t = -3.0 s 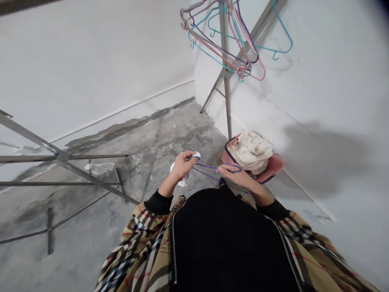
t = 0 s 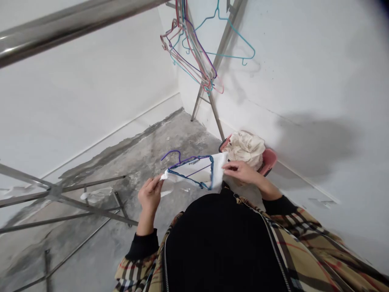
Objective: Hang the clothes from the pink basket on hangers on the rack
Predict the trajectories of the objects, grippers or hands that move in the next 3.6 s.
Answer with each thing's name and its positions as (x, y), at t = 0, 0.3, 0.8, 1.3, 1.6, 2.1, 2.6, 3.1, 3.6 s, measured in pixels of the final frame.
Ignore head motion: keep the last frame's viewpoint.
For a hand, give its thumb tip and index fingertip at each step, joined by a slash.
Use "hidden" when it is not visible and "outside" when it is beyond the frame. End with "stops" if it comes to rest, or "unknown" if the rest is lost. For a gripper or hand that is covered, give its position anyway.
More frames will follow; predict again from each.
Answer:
purple plastic hanger: (181, 163) (186, 163) (189, 163) (198, 161) (190, 157) (163, 171) (52, 180) outside outside
white top with blue collar: (194, 175) (194, 172) (196, 181) (195, 179) (191, 173) (164, 180) (127, 207) (9, 229) outside
left hand: (161, 180)/(162, 176) (163, 178)/(165, 174) (168, 175)/(171, 174) (153, 174)/(157, 172) (160, 171)/(159, 168) (181, 171)/(183, 170) (73, 186)/(76, 176) outside outside
right hand: (225, 171)/(222, 168) (221, 161)/(216, 155) (218, 164)/(214, 163) (224, 165)/(218, 164) (215, 165)/(212, 164) (192, 184)/(188, 183) (196, 181)/(193, 176) (203, 183)/(201, 180) (196, 185)/(193, 184)

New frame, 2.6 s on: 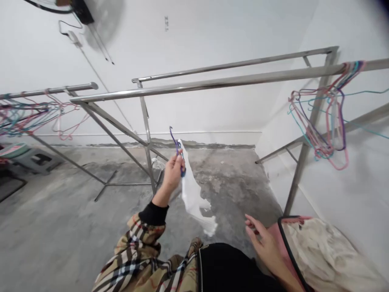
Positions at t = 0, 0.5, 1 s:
purple plastic hanger: (177, 145) (121, 104) (113, 110)
white top with blue collar: (192, 193) (145, 154) (127, 152)
left hand: (182, 156)/(183, 151) (124, 109)/(127, 110) (125, 122)/(113, 113)
right hand: (248, 228)/(244, 218) (249, 235)/(246, 229) (242, 229)/(237, 225)

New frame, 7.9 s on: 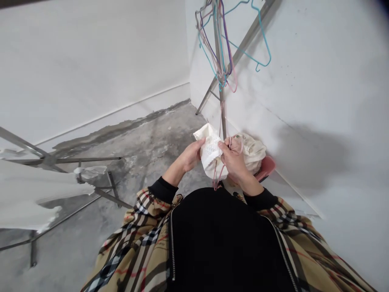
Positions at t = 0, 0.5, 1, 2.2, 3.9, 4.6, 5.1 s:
pink plastic hanger: hidden (230, 150) (233, 141) (229, 151) (216, 174) (213, 170) (215, 163)
white knit short-sleeved top: (211, 152) (211, 150) (213, 155) (217, 159) (184, 163) (192, 158) (205, 170)
left hand: (206, 137)/(214, 141) (202, 159)/(202, 152) (188, 155)/(187, 152) (209, 161)/(211, 155) (187, 160)/(187, 159) (204, 168)/(204, 165) (207, 168)/(205, 163)

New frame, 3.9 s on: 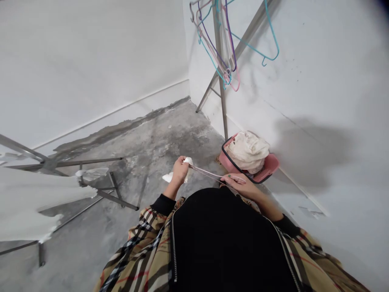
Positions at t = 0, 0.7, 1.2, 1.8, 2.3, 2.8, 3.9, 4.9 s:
pink plastic hanger: (219, 177) (215, 173) (218, 167) (211, 160) (192, 160) (194, 165) (200, 160) (205, 155)
white knit short-sleeved top: (185, 166) (193, 162) (208, 175) (197, 175) (197, 169) (199, 174) (210, 176) (211, 172)
left hand: (189, 163)/(188, 162) (206, 171)/(206, 168) (210, 172)/(207, 167) (201, 161)/(203, 158) (179, 164)/(180, 163) (179, 173)/(181, 170) (176, 176)/(176, 165) (176, 164)/(173, 156)

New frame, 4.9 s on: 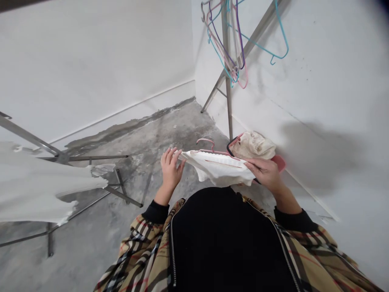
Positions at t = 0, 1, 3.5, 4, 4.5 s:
pink plastic hanger: (212, 151) (202, 145) hidden hidden (131, 145)
white knit short-sleeved top: (218, 168) (207, 167) (185, 158) (191, 159) (199, 155)
right hand: (246, 164)/(242, 161) (244, 168)/(241, 172) (246, 156)/(245, 155) (267, 151)/(265, 150) (294, 146)/(293, 143)

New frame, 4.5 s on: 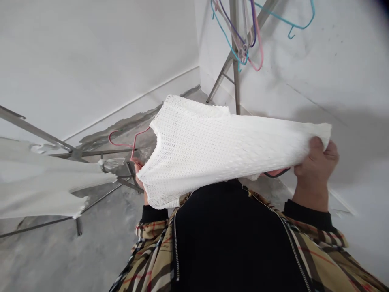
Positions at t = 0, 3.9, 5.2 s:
white knit short-sleeved top: (204, 150) (92, 158) (92, 158)
left hand: (133, 162)/(137, 158) (152, 146)/(142, 136) (232, 157)/(229, 156)
right hand: (315, 138)/(314, 134) (251, 157)/(246, 156) unknown

